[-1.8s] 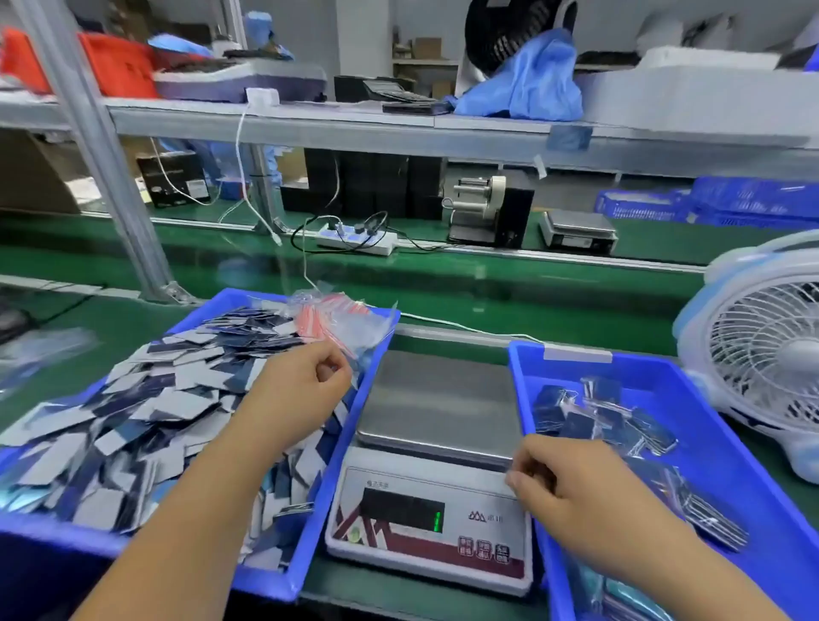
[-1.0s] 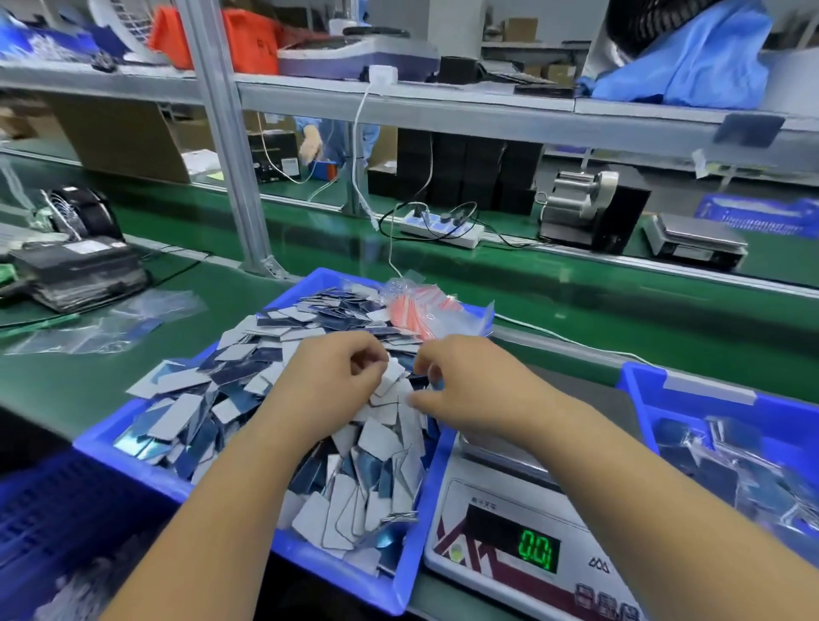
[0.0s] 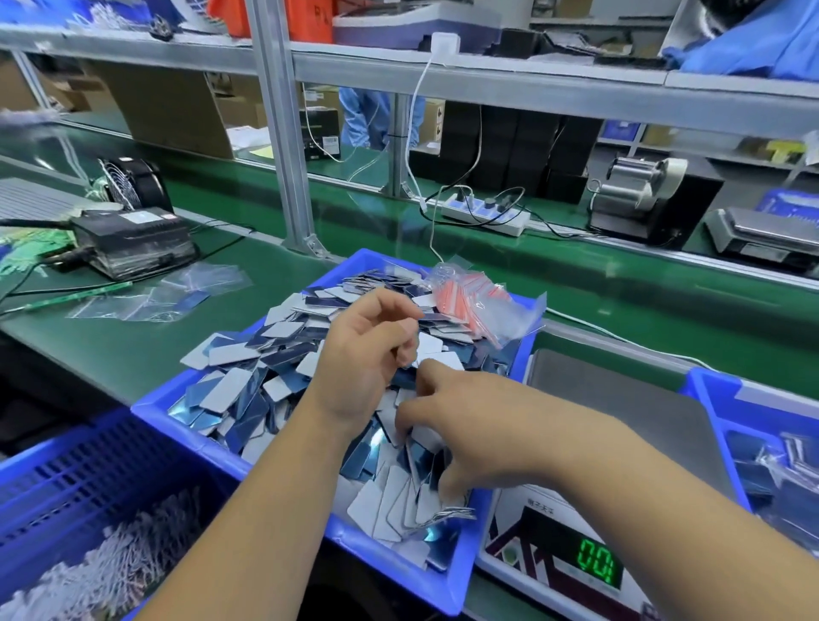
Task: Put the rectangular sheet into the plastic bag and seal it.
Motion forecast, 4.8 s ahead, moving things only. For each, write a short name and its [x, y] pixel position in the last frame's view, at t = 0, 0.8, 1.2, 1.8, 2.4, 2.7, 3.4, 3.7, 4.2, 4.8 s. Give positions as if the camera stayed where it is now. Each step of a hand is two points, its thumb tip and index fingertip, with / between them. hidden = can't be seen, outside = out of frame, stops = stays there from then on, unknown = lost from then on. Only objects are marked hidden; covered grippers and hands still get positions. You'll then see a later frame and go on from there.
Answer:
bunch of blue and grey rectangular sheets: [422, 448] [431, 393] [422, 382] [442, 333] [438, 333] [481, 318] [637, 418] [633, 424] [627, 438] [627, 438]
left hand: [412, 328]/[421, 318] [398, 325]/[409, 313] [421, 338]/[429, 324] [426, 322]/[426, 300] [382, 292]/[396, 281] [402, 308]/[396, 283] [521, 328]/[538, 312] [500, 343]/[519, 337] [503, 355]/[525, 355] [511, 358]/[531, 359]
right hand: [439, 489]/[392, 433] [449, 386]/[457, 360] [434, 376]/[428, 351] [459, 320]/[457, 305] [455, 333]/[467, 290] [484, 313]/[492, 294] [636, 404]/[655, 415] [626, 406]/[673, 424] [668, 393]/[681, 380] [681, 406]/[697, 415]

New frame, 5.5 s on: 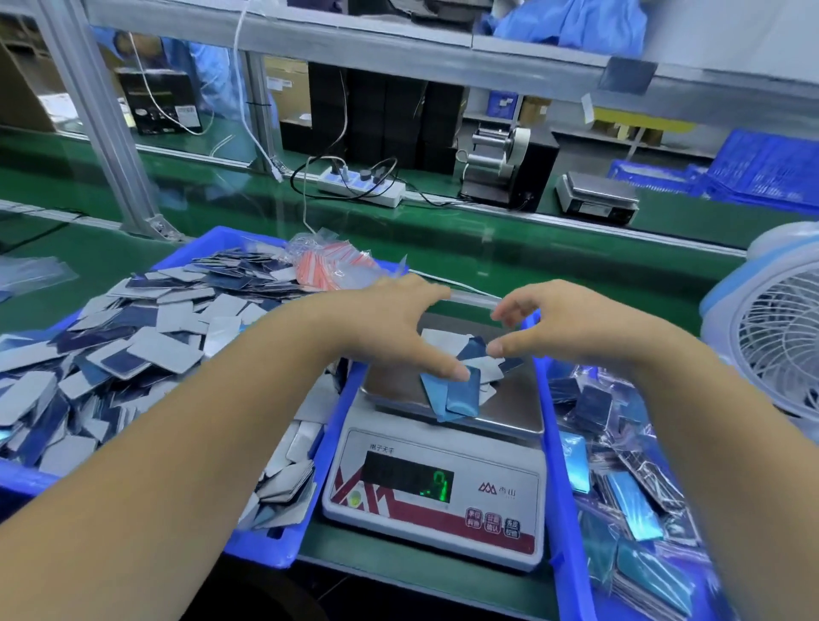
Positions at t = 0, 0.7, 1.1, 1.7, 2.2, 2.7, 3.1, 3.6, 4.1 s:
bunch of blue and grey rectangular sheets: [461, 373] [472, 366] [479, 358] [478, 312] [465, 339] [464, 339] [469, 337] [475, 337] [467, 331]
left hand: [466, 371]/[450, 289] [473, 392]/[437, 338] [471, 372]/[436, 340] [463, 320]/[466, 301] [450, 348]/[469, 306] [437, 352]/[449, 298] [453, 362]/[459, 290] [411, 276]/[421, 289] [458, 340]/[457, 310]
right hand: [480, 349]/[488, 321] [462, 371]/[514, 364] [464, 355]/[499, 353] [464, 315]/[484, 313] [451, 353]/[460, 334] [458, 349]/[455, 327] [456, 346]/[448, 321] [469, 344]/[463, 333] [486, 349]/[462, 330]

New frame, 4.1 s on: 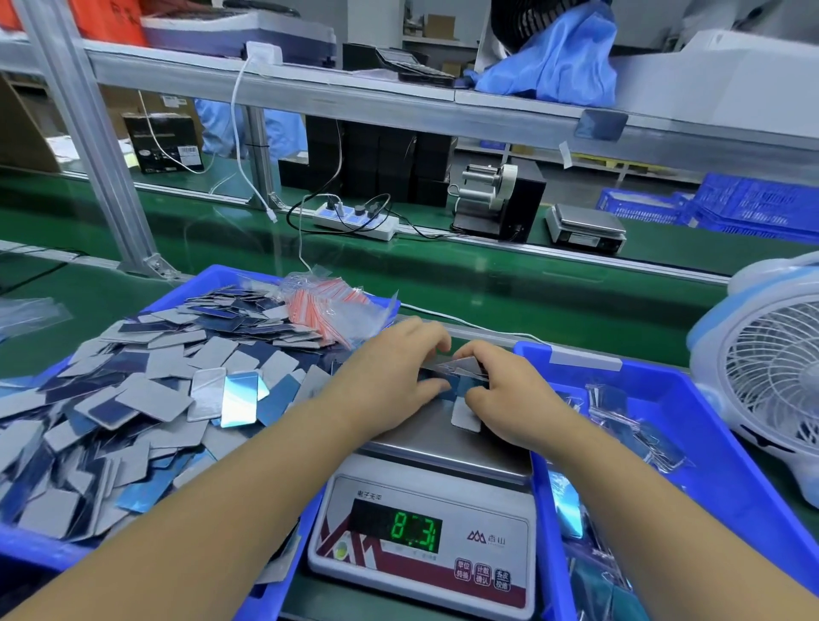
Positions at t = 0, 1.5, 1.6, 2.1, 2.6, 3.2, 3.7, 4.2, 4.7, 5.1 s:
bunch of blue and grey rectangular sheets: [454, 371] [433, 388] [432, 387] [432, 369] [424, 347] [433, 377] [437, 395] [439, 393] [449, 384] [456, 381]
left hand: [446, 380]/[444, 351] [443, 392]/[446, 378] [440, 390]/[443, 377] [434, 372]/[437, 358] [427, 351]/[428, 336] [436, 385]/[440, 366] [445, 404]/[437, 388] [448, 401]/[437, 381] [442, 403]/[444, 336] [431, 389]/[442, 318]
right hand: [474, 389]/[449, 370] [484, 421]/[488, 414] [472, 417]/[473, 409] [467, 416]/[481, 410] [453, 417]/[457, 408] [508, 373]/[527, 364] [472, 366]/[481, 350] [445, 359]/[440, 384] [458, 397]/[434, 378] [438, 392]/[424, 364]

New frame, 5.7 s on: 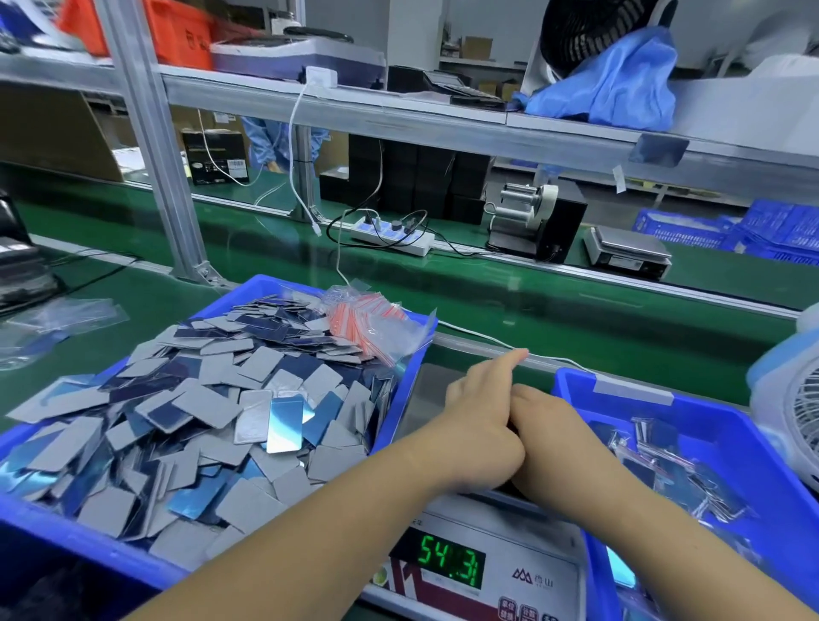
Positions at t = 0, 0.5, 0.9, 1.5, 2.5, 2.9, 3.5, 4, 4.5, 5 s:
bunch of blue and grey rectangular sheets: [497, 416] [493, 423] [494, 422] [527, 375] [530, 372] [533, 375] [517, 385] [513, 384] [527, 376] [515, 399]
small clear zip bag: hidden hidden hidden [486, 370] [472, 358] [455, 343] [445, 342] [456, 343] [479, 355] [472, 371]
left hand: [493, 438]/[526, 349] [404, 322]/[402, 327] [407, 325]/[417, 332] [470, 363]/[485, 349] [501, 393]/[497, 400] [489, 364]/[492, 369] [488, 325]/[476, 360] [481, 320]/[475, 373] [507, 340]/[503, 375] [507, 388]/[516, 380]
right hand: [495, 450]/[477, 433] [490, 428]/[479, 409] [492, 423]/[480, 402] [524, 392]/[507, 371] [527, 387]/[511, 367] [533, 391]/[515, 368] [519, 402]/[510, 373] [513, 402]/[510, 368] [518, 390]/[525, 365] [515, 415]/[501, 390]

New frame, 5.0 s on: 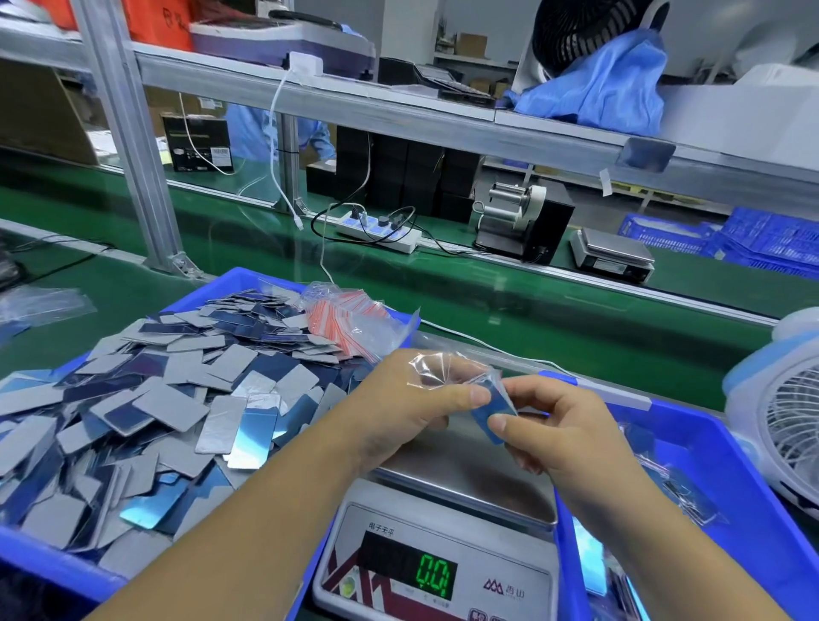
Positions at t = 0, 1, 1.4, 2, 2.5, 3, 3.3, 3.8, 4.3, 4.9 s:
bunch of blue and grey rectangular sheets: [493, 406] [484, 367] [452, 375] [476, 422] [485, 423] [486, 436] [483, 435] [483, 443] [482, 436] [482, 436]
small clear zip bag: [450, 375] [433, 343] [452, 364] [477, 413] [486, 412] [488, 425] [484, 427] [483, 438] [477, 429] [477, 429]
left hand: [485, 394]/[495, 385] [483, 361]/[495, 360] [511, 387]/[506, 380] [503, 401]/[501, 385] [492, 388]/[483, 385] [497, 396]/[491, 396] [490, 401]/[490, 400] [477, 396]/[475, 402] [434, 359]/[431, 383] [427, 349]/[427, 371]
right hand: [492, 423]/[479, 396] [511, 395]/[512, 374] [499, 378]/[478, 380] [500, 394]/[502, 383] [517, 388]/[550, 376] [496, 400]/[528, 387] [498, 404]/[540, 397] [500, 403]/[547, 395] [509, 400]/[513, 401] [502, 402]/[506, 410]

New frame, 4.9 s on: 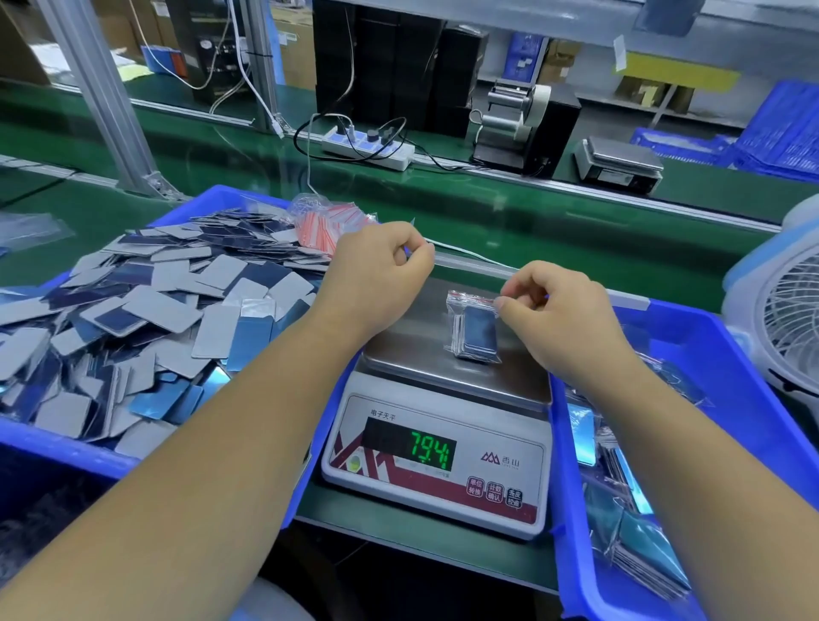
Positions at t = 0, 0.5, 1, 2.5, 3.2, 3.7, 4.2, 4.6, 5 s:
bunch of blue and grey rectangular sheets: [479, 332] [500, 326] [648, 349] hidden hidden hidden hidden hidden hidden
small clear zip bag: [473, 325] [494, 321] [641, 345] hidden hidden hidden hidden hidden hidden
bunch of blue and grey rectangular sheets: hidden hidden hidden hidden hidden hidden [316, 264] [428, 292] [475, 332]
left hand: [421, 245]/[422, 268] [473, 255]/[465, 277] [452, 259]/[452, 279] [394, 308]/[338, 303] [341, 306]/[337, 298] [331, 291]/[331, 283] [305, 261]/[301, 246] [433, 288]/[428, 261] [468, 312]/[458, 314]
right hand: [499, 296]/[503, 304] [502, 334]/[517, 320] [669, 359]/[649, 339] [448, 312]/[443, 322] [454, 310]/[446, 323] [454, 302]/[442, 314] [468, 302]/[453, 311] [514, 265]/[491, 274] [550, 260]/[529, 272]

